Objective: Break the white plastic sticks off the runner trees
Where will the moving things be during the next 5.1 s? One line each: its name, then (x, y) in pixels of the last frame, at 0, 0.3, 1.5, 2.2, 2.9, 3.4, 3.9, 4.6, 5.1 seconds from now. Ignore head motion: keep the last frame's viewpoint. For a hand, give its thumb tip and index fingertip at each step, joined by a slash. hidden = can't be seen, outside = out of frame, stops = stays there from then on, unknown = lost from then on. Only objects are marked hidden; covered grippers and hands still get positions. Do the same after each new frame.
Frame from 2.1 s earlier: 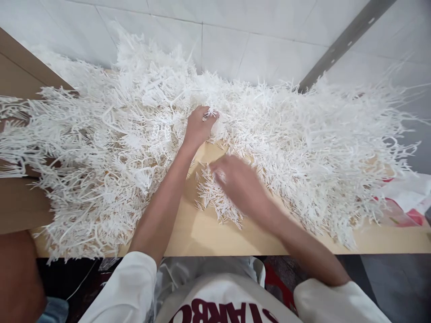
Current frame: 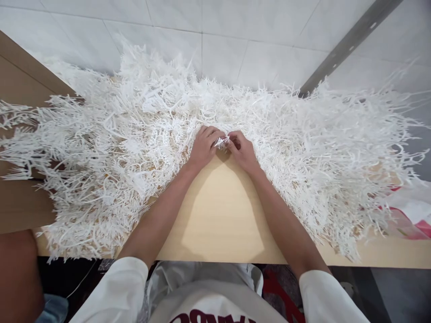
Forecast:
white plastic runner tree: (221, 142) (223, 143) (223, 144) (223, 141) (223, 143) (225, 141) (203, 131) (225, 140) (221, 144)
left hand: (213, 141)/(225, 138) (214, 141)/(224, 139) (220, 143)/(222, 142) (217, 143)/(220, 142) (217, 141)/(225, 137) (222, 139)/(223, 138) (213, 130)/(212, 133) (221, 139)/(222, 139) (221, 143)/(220, 145)
right hand: (223, 141)/(225, 139) (228, 140)/(226, 141) (227, 139)/(228, 145) (227, 146)/(225, 140) (230, 137)/(227, 142) (229, 136)/(230, 143) (221, 148)/(226, 153) (226, 140)/(226, 139) (225, 147)/(231, 150)

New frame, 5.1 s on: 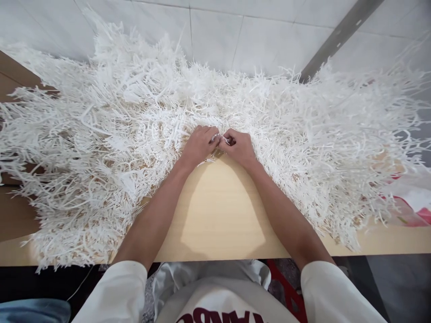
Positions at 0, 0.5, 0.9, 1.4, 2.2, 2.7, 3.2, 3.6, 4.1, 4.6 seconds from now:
right hand: (221, 140)/(227, 143) (223, 131)/(225, 135) (224, 138)/(231, 145) (221, 146)/(226, 149) (222, 135)/(229, 143) (226, 131)/(225, 130) (224, 133)/(222, 132) (222, 131)/(223, 134) (224, 135)/(224, 139) (226, 143)/(231, 146)

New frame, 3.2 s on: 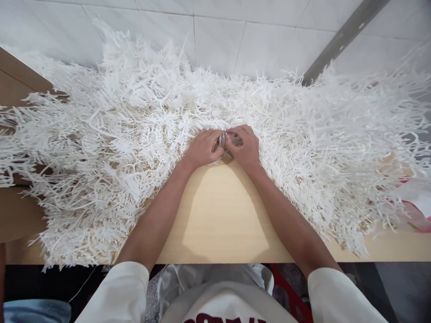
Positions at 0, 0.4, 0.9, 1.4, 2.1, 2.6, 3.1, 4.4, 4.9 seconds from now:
left hand: (219, 144)/(225, 137) (218, 138)/(221, 141) (218, 139)/(219, 143) (215, 136)/(216, 141) (217, 134)/(218, 138) (220, 134)/(218, 139) (216, 134)/(217, 139) (217, 135)/(219, 124) (222, 135)/(221, 125)
right hand: (227, 136)/(225, 134) (225, 133)/(226, 136) (227, 137)/(227, 141) (229, 145)/(234, 148) (222, 136)/(226, 137) (225, 139)/(229, 146) (228, 144)/(226, 145) (221, 141)/(220, 136) (222, 138)/(225, 140)

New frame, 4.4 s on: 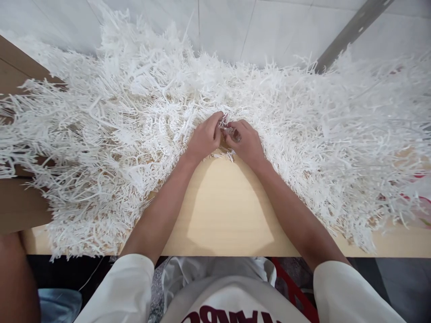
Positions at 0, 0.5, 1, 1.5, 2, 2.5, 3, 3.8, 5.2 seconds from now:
white plastic runner tree: (223, 124) (223, 125) (221, 129) (224, 127) (224, 136) (222, 130) (223, 137) (223, 135) (217, 134)
left hand: (223, 125)/(225, 115) (228, 126)/(226, 115) (220, 121)/(224, 119) (226, 125)/(225, 129) (221, 130)/(227, 132) (225, 122)/(223, 127) (226, 126)/(222, 132) (226, 124)/(220, 130) (219, 116)/(219, 123)
right hand: (226, 133)/(226, 128) (228, 129)/(230, 132) (232, 143)/(237, 147) (228, 128)/(228, 128) (233, 133)/(236, 145) (234, 127)/(232, 125) (229, 135)/(232, 145) (228, 134)/(232, 145) (224, 136)/(222, 134)

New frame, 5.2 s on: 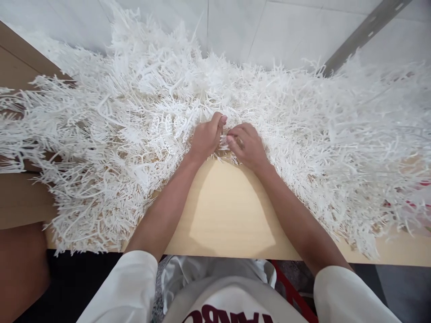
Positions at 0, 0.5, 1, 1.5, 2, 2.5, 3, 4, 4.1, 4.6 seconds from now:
white plastic runner tree: (223, 135) (224, 136) (224, 140) (222, 140) (219, 133) (223, 139) (215, 131) (222, 140) (222, 141) (220, 138)
right hand: (230, 137)/(228, 135) (225, 143)/(226, 145) (227, 147)/(228, 150) (228, 148)/(232, 154) (237, 149)/(238, 151) (227, 147)/(231, 152) (237, 154)/(243, 158) (225, 150)/(231, 155) (227, 151)/(233, 155) (229, 140)/(226, 140)

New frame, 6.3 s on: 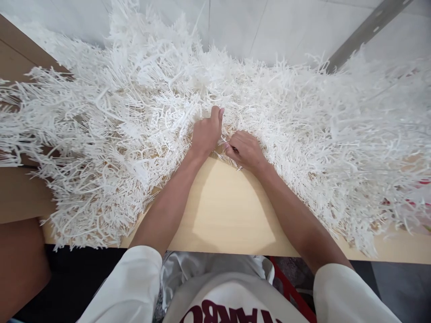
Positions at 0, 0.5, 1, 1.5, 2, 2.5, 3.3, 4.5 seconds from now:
white plastic runner tree: (221, 136) (219, 130) (219, 129) (220, 131) (220, 125) (224, 117) (232, 127) (230, 126)
left hand: (225, 110)/(221, 115) (221, 109)/(219, 112) (221, 113)/(221, 113) (219, 110)/(220, 113) (217, 110)/(221, 108) (239, 123)/(231, 111) (238, 134)/(238, 126) (239, 129)/(236, 122)
right hand: (227, 142)/(233, 153) (229, 130)/(239, 142) (229, 131)/(230, 134) (226, 131)/(226, 126) (229, 131)/(229, 133) (240, 125)/(241, 120) (239, 128)/(242, 133) (238, 126)/(244, 137)

